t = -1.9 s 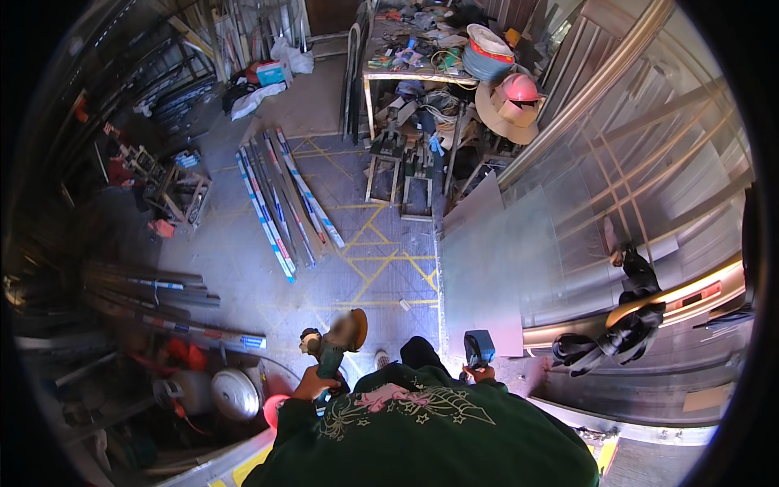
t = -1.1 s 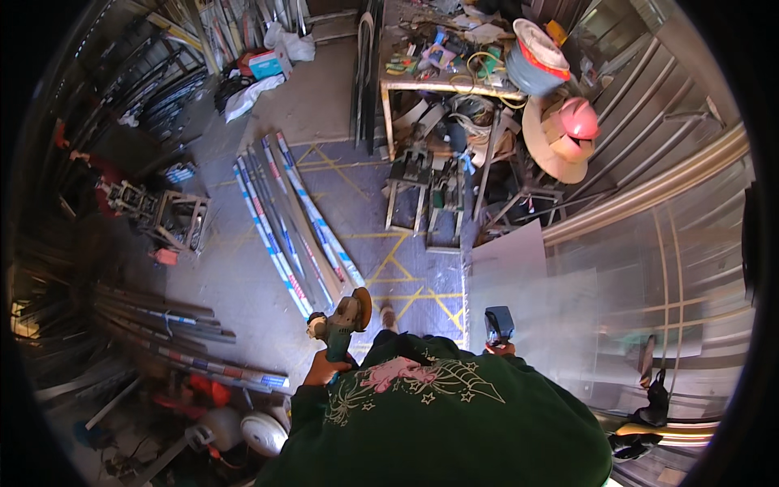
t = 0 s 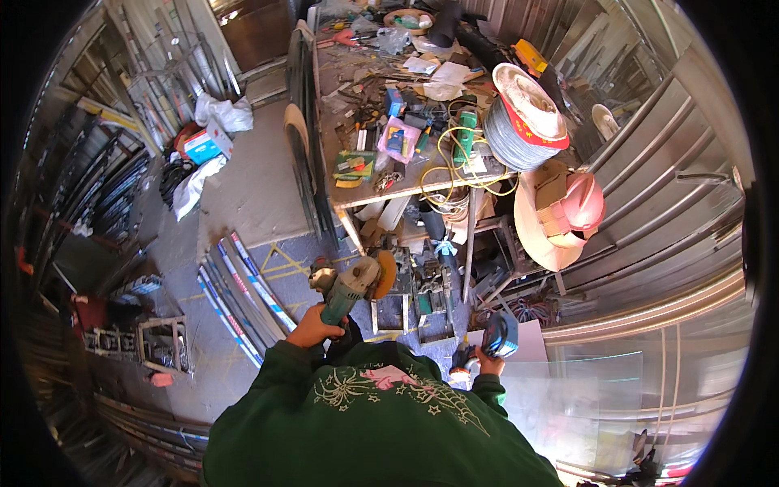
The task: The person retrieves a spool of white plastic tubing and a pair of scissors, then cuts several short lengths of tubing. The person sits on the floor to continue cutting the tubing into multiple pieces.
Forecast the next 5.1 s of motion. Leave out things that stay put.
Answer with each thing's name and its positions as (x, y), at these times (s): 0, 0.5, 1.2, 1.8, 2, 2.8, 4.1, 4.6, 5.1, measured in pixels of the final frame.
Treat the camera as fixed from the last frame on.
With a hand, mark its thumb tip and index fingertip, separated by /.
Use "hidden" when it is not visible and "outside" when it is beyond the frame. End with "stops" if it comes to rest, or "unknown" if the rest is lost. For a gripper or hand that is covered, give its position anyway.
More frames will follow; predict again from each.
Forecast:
teal angle grinder: (348, 291) (345, 187) (341, 162) (369, 105) (381, 83) (396, 92) (408, 52) stops
dark cordless drill with red trim: (323, 278) (343, 187) (343, 171) (364, 126) (376, 97) (378, 100) hidden hidden hidden
blue and black cordless impact driver: (493, 340) (482, 177) (461, 102) stops
cream brimmed cloth hat: (529, 102) (529, 102) (529, 102) (529, 102) (529, 102) (529, 102) (529, 102) (531, 102) (451, 51)
black-handled scissors: hidden hidden hidden hidden hidden hidden (426, 330) (372, 370) (403, 330)
left hand: (343, 334)/(344, 322) (326, 237)/(338, 222) (321, 208)/(337, 199) (369, 156)/(372, 151) (394, 120)/(395, 118) (398, 100)/(394, 106) (493, 175)/(503, 167) (523, 124)/(526, 124) (446, 61)/(450, 60)
right hand: (477, 347)/(481, 352) (476, 166)/(481, 162) (478, 95)/(470, 94) (373, 189)/(372, 188) (394, 221)/(394, 224) (406, 274)/(403, 275) (442, 324)/(434, 322) (389, 360)/(381, 357) (409, 332)/(404, 325)

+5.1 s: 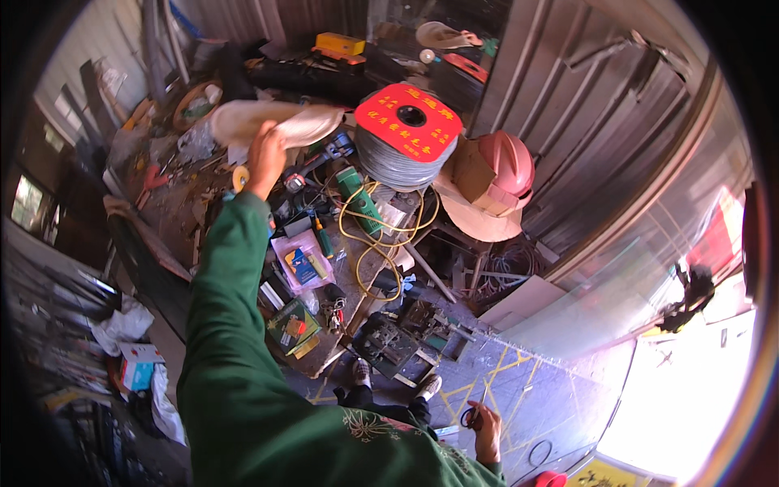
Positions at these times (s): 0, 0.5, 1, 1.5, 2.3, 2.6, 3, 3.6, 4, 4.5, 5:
cream brimmed cloth hat: (276, 123) (273, 150) (279, 178) (279, 178) (279, 178) (279, 178) (279, 178) (279, 178) (279, 178) hidden hidden
black-handled scissors: (475, 410) (476, 413) (473, 417) (469, 459) (517, 367) (540, 361) (520, 428) (482, 460) outside outside outside
red-ended spool of white tubing: (405, 139) (405, 139) (403, 137) (395, 134) (418, 193) (438, 303) (448, 387) (467, 423) (518, 409) (558, 377) (565, 397)
loose length of white tubing: hidden hidden hidden hidden hidden hidden hidden (467, 460) (544, 478) outside outside
left hand: (279, 140)/(283, 134) (272, 165)/(275, 160) (401, 138)/(398, 129) (421, 127)/(405, 120) (415, 128)/(402, 146) (444, 270)/(433, 287) (449, 377)/(441, 387) (499, 407)/(486, 417) (558, 405)/(546, 411) (594, 373)/(581, 382) (599, 391)/(586, 396)
right hand: (481, 408)/(470, 405) (487, 411)/(474, 406) (472, 422)/(472, 415) (468, 455)/(466, 452) (510, 365)/(512, 355) (532, 365)/(536, 350) (516, 423)/(520, 419) (490, 452)/(477, 456) outside outside outside

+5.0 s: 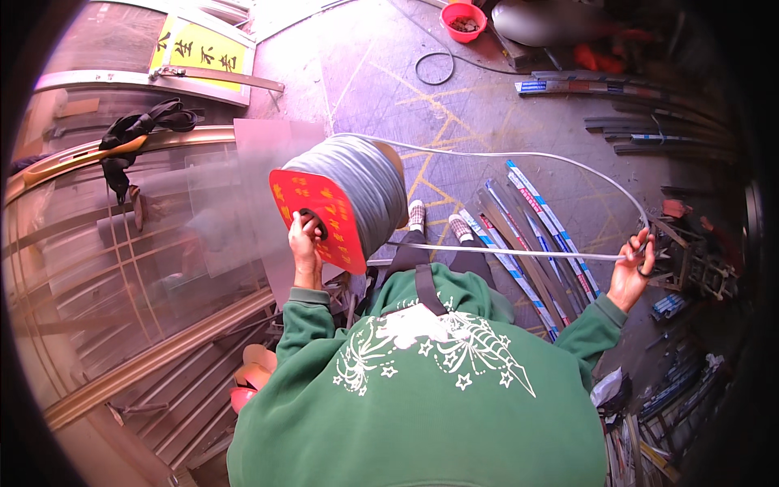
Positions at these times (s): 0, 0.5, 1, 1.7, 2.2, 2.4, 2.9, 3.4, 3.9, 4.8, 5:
black-handled scissors: (644, 251) (607, 254) (642, 259) (649, 328) (560, 264) (503, 200) (449, 183) (452, 172) (458, 164) (471, 201) (465, 187)
red-ended spool of white tubing: (340, 200) (343, 194) (377, 223) (401, 222) (435, 232) (449, 239) (467, 245) (491, 235) (512, 229) (521, 227) (519, 225)
loose length of white tubing: (572, 207) (542, 231) (571, 226) (589, 273) (521, 261) (490, 241) hidden hidden hidden (481, 246) (480, 236)
left hand: (293, 213)/(312, 214) (353, 242)/(350, 233) (364, 258)/(362, 255) (359, 255)/(366, 249) (382, 262)/(387, 255) (390, 267)/(393, 260) (398, 268)/(398, 263) (403, 272)/(405, 265) (408, 270)/(410, 263) (402, 277)/(404, 266) (403, 278)/(405, 265)
right hand: (651, 248)/(650, 236) (616, 249)/(614, 237) (654, 252)/(656, 236) (662, 324)/(667, 307) (556, 263)/(564, 261) (496, 201)/(500, 194) (451, 192)/(447, 184) (447, 191)/(445, 181) (446, 172)/(448, 163) (463, 208)/(465, 202) (457, 196)/(460, 190)

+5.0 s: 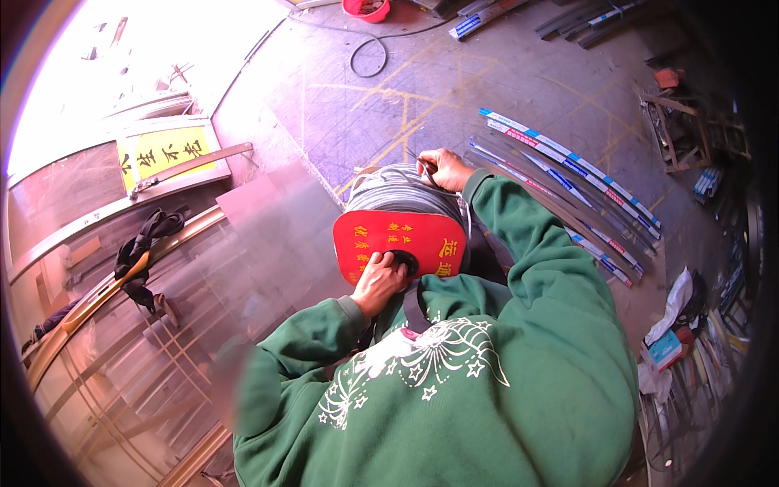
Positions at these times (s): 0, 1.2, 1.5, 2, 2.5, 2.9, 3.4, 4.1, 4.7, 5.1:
black-handled scissors: (426, 168) (371, 146) (280, 165) (319, 99) (564, 198) (478, 254) (347, 205) (368, 237) (460, 249) (498, 246)
red-ended spool of white tubing: (402, 226) (385, 234) (436, 219) (404, 226) (384, 169) (368, 139) (337, 123) stops
loose length of white tubing: (464, 209) hidden hidden hidden (474, 182) (393, 184) (346, 185) (361, 175) (304, 117) (236, 174)
left hand: (400, 283)/(398, 271) (412, 275)/(411, 271) (417, 264)/(432, 244) (406, 226)/(420, 210) (373, 176)/(373, 174) (379, 154)/(376, 154) (357, 180)/(349, 184) (395, 149)/(405, 146) (254, 95)/(271, 79) (170, 164)/(188, 158)
right hand: (421, 180)/(422, 173) (379, 155)/(375, 151) (293, 185)/(291, 180) (301, 135)/(302, 120) (537, 195)/(536, 188) (453, 243)/(459, 239) (332, 207)/(336, 198) (349, 233)/(354, 215) (438, 237)/(447, 223) (478, 233)/(486, 219)

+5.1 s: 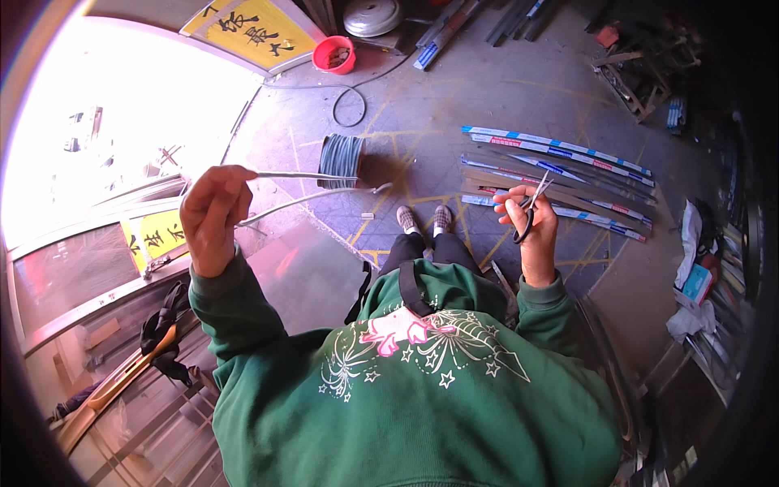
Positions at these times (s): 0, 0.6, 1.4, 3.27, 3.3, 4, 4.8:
black-handled scissors: (531, 208) (445, 227) (327, 278) (528, 164) (527, 166) (342, 210) (582, 249)
loose length of white tubing: (298, 185) (331, 248) (284, 261) (268, 160) (269, 159) (287, 188) (441, 192)
left hand: (227, 181)/(247, 174) (292, 335)/(308, 334) (278, 282)/(277, 260) (136, 198)/(141, 188) (145, 192)/(155, 178) (283, 243)/(297, 237) (352, 236)/(354, 231)
right hand: (511, 203)/(513, 191) (425, 233)/(425, 223) (314, 293)/(306, 270) (525, 147)/(527, 137) (523, 148)/(525, 140) (326, 223)/(326, 212) (572, 231)/(604, 193)

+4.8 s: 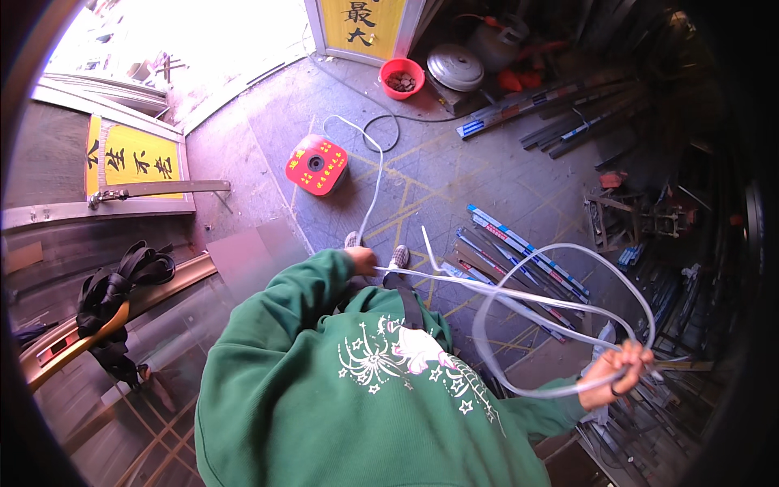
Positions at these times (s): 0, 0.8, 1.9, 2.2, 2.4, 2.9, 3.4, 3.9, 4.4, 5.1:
black-handled scissors: (633, 371) (582, 309) (602, 335) (556, 318) (570, 326) (431, 274) (512, 256) (560, 287) (569, 290) (571, 297)
loose length of white tubing: (536, 304) (533, 262) (517, 275) (476, 256) (472, 233) (397, 240) (417, 236) (452, 240) (437, 204) (452, 255)
left hand: (374, 276)/(372, 270) (483, 227)/(483, 212) (216, 185)/(221, 194) (201, 50)/(198, 34) (371, 152)/(379, 152) (379, 270)/(376, 269) (264, 210)/(263, 227) (207, 226)/(208, 244) (138, 87)/(137, 82) (468, 331)/(474, 314)
right hand: (634, 366)/(644, 356) (573, 295)/(573, 292) (595, 322)/(600, 316) (543, 309)/(549, 300) (560, 313)/(566, 304) (405, 272)/(412, 264) (498, 251)/(500, 242) (550, 277)/(556, 273) (562, 277)/(567, 275) (561, 287)/(566, 284)

